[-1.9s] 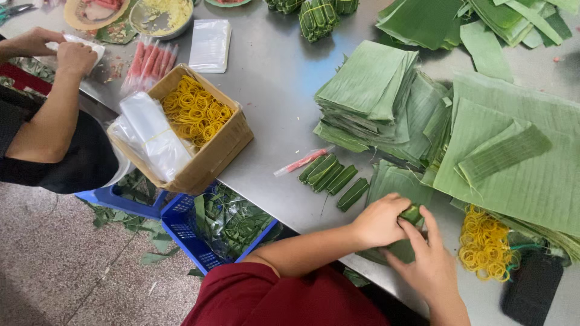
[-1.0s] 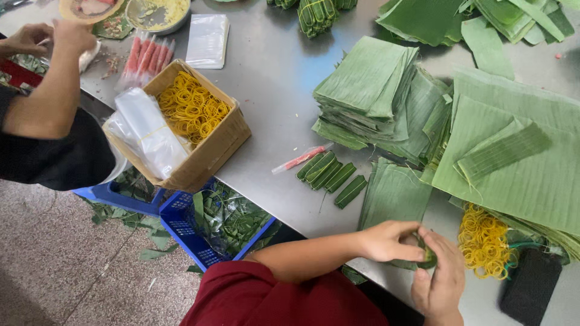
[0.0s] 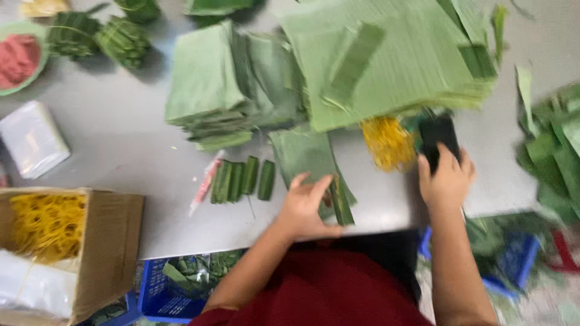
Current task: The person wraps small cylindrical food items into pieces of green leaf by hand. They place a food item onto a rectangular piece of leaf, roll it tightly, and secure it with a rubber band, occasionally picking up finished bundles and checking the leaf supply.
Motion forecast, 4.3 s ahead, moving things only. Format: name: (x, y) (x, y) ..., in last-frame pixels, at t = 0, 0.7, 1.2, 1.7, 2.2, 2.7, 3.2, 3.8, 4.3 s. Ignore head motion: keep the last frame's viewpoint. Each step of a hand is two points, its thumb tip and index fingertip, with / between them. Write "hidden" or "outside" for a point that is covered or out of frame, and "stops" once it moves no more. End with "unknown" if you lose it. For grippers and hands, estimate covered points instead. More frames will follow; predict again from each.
rolled green leaf parcel: (342, 200) (335, 200) (330, 194) (317, 195) (311, 176) (311, 185) (284, 175) (311, 187) (293, 226)
yellow rubber band: hidden hidden hidden hidden hidden (316, 183) (304, 203) (308, 189) (291, 228)
left hand: (341, 229)/(333, 175) (325, 217)/(335, 174) (334, 217)/(322, 170) (322, 222)/(309, 169) (314, 202)/(308, 158) (315, 214)/(300, 162) (283, 186)/(290, 160) (324, 212)/(300, 163) (294, 263)/(300, 197)
right hand: (417, 153)/(436, 142) (340, 181)/(333, 179) (361, 145)/(365, 144) (395, 136)/(399, 135) (325, 181)/(323, 184) (330, 199)/(330, 203) (320, 238)/(315, 220) (327, 210)/(315, 195) (321, 188)/(315, 192)

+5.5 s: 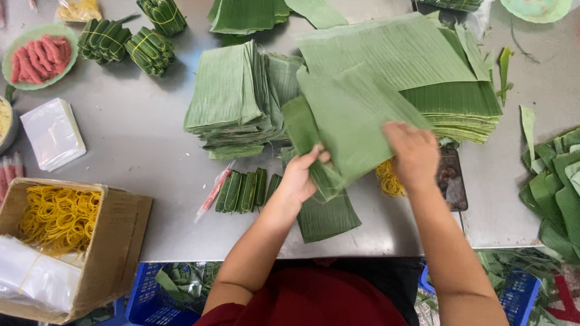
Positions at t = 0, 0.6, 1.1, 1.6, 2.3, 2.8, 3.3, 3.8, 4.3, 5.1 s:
narrow green leaf strip: (308, 145) (309, 171) (317, 233) (325, 176) (320, 190) (332, 193) (327, 191) (328, 183) (323, 178) hidden
large pale green leaf sheet: (359, 120) (402, 85) stops
pink sausage in plastic sleeve: (214, 191) (214, 191) (214, 191) (222, 177) (267, 180) (323, 200) (329, 201) hidden hidden hidden
green leaf wrapper parcel: (324, 206) (324, 206) (324, 206) (324, 206) (324, 206) (324, 206) (324, 206) (324, 206) (324, 206) (324, 187)
left hand: (315, 148)/(324, 142) (305, 203)/(303, 191) (328, 209)/(331, 209) (215, 183)/(223, 174) (275, 190)/(268, 177) (301, 195)/(309, 208) (319, 209)/(315, 198) (322, 198)/(321, 191) (322, 209)/(320, 205) (320, 192)/(317, 187)
right hand: (403, 142)/(389, 123) (357, 167)/(361, 137) (332, 204)/(333, 185) (338, 187)/(336, 179) (329, 197)/(315, 189) (347, 199)/(345, 210) (337, 214)/(338, 203) (332, 199)/(335, 191) (336, 194)/(328, 181) (330, 197)/(333, 182)

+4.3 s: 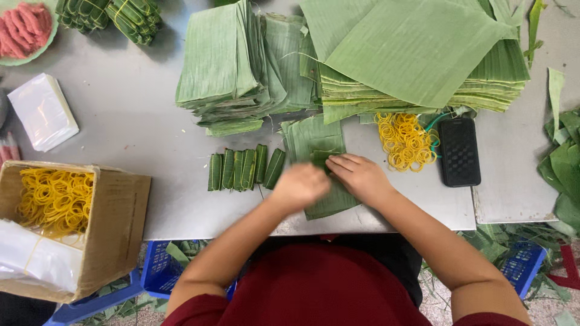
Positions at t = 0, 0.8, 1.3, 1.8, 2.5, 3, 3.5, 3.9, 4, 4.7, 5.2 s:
green leaf wrapper parcel: (320, 169) (323, 171) (322, 168) (318, 153) (317, 135) (319, 181) (338, 191) (329, 190) (333, 199) (335, 205) (348, 208)
left hand: (323, 192)/(320, 188) (320, 174)/(317, 169) (319, 174)/(315, 166) (314, 158)/(313, 147) (315, 143)/(312, 124) (316, 176)/(323, 159) (328, 206)/(326, 154) (334, 211)/(328, 165) (333, 209)/(335, 169) (335, 234)/(337, 179) (348, 233)/(344, 179)
right hand: (337, 177)/(329, 163) (331, 180)/(334, 164) (326, 177)/(325, 164) (325, 164)/(321, 150) (321, 142)/(320, 125) (330, 212)/(324, 174) (341, 218)/(337, 163) (329, 215)/(325, 175) (329, 222)/(326, 187) (350, 184)/(343, 175) (361, 177)/(353, 175)

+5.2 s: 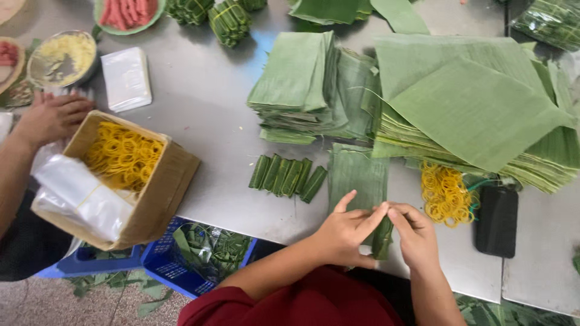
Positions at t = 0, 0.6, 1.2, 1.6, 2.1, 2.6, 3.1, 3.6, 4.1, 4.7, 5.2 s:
large pale green leaf sheet: (475, 114) (475, 114) (475, 114) (475, 114) (475, 114) (475, 114) (475, 114) (475, 114) (402, 145) (314, 151) (362, 174)
green leaf wrapper parcel: (382, 235) (372, 227) (363, 216) (368, 235) (362, 205) (352, 216) (360, 215) (294, 200) hidden hidden hidden
yellow rubber band: hidden hidden hidden (381, 211) (357, 208) (352, 220) (355, 217) hidden hidden hidden hidden
left hand: (374, 262)/(382, 207) (371, 256)/(368, 201) (367, 247)/(365, 192) (363, 267)/(377, 210) (360, 229)/(364, 179) (365, 233)/(341, 189) (370, 246)/(369, 189) (296, 228)/(292, 176) (309, 166)/(340, 173) (300, 160)/(301, 149) (353, 195)/(357, 186)
right hand: (392, 212)/(384, 209) (448, 176)/(453, 175) (381, 215)/(377, 198) (393, 200)/(389, 210) (364, 240)/(367, 240) (386, 216)/(370, 197) (365, 227)/(356, 207) (399, 167)/(405, 155) (420, 187)/(409, 174) (540, 204)/(542, 199) (394, 213)/(402, 192)

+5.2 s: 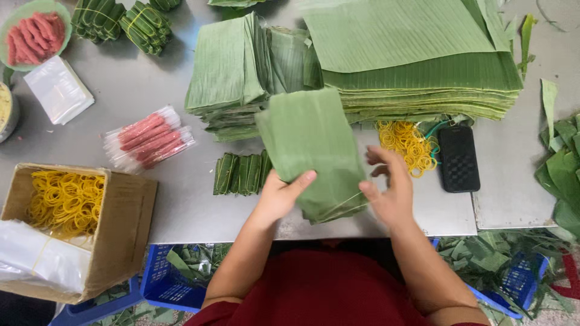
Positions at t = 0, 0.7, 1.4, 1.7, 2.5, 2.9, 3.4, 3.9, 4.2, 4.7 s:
large pale green leaf sheet: (312, 152) (257, 143) (236, 140) (294, 140) (326, 233) (319, 200) (322, 174) stops
bunch of sleeved pink sausages: (150, 139) (150, 139) (150, 139) (150, 139) (150, 139) (150, 139) (150, 139) (158, 135) (186, 150) (191, 164)
left hand: (313, 174)/(317, 163) (265, 140)/(281, 129) (232, 128)/(243, 114) (302, 149)/(316, 135) (340, 207)/(337, 206) (305, 200)/(303, 190) (165, 171)/(145, 150) (179, 128)/(146, 119) (198, 139)/(164, 141) (180, 160)/(170, 163)
right hand: (356, 183)/(362, 160) (389, 207)/(384, 207) (410, 177)/(404, 184) (481, 176)/(445, 156) (341, 200)/(352, 186) (336, 192)/(331, 182) (324, 196)/(313, 185) stops

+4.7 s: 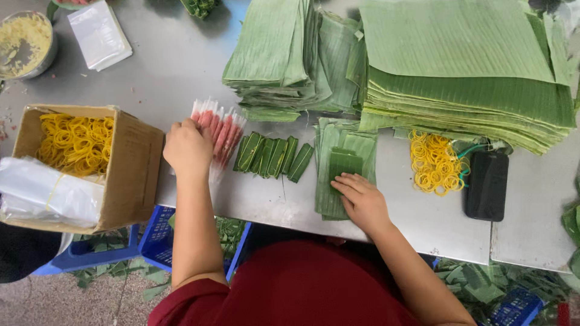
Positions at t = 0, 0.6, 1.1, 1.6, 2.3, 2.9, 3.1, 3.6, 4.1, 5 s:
pink sausage in plastic sleeve: hidden (330, 175) (347, 190) hidden hidden hidden hidden hidden hidden hidden
rectangular green leaf piece: (344, 169) (344, 169) (344, 169) (344, 169) (352, 177) (358, 195) (359, 198) (353, 182) (356, 174) (349, 152)
left hand: (206, 129)/(195, 130) (329, 173)/(330, 167) (335, 185)/(329, 183) (345, 177)/(345, 170) (340, 220)/(342, 206) (339, 223)/(340, 210) (338, 219)/(346, 206) (347, 175)/(346, 169) (344, 178)/(339, 172) (337, 160)/(338, 149)
right hand: (342, 196)/(334, 182) (354, 193)/(346, 191) (363, 191)/(368, 191) (356, 181)/(357, 173) (351, 179)/(350, 164) (355, 228)/(349, 185) (357, 219)/(350, 188) (351, 198)/(352, 182) (352, 180)/(354, 170) (354, 167)/(347, 151)

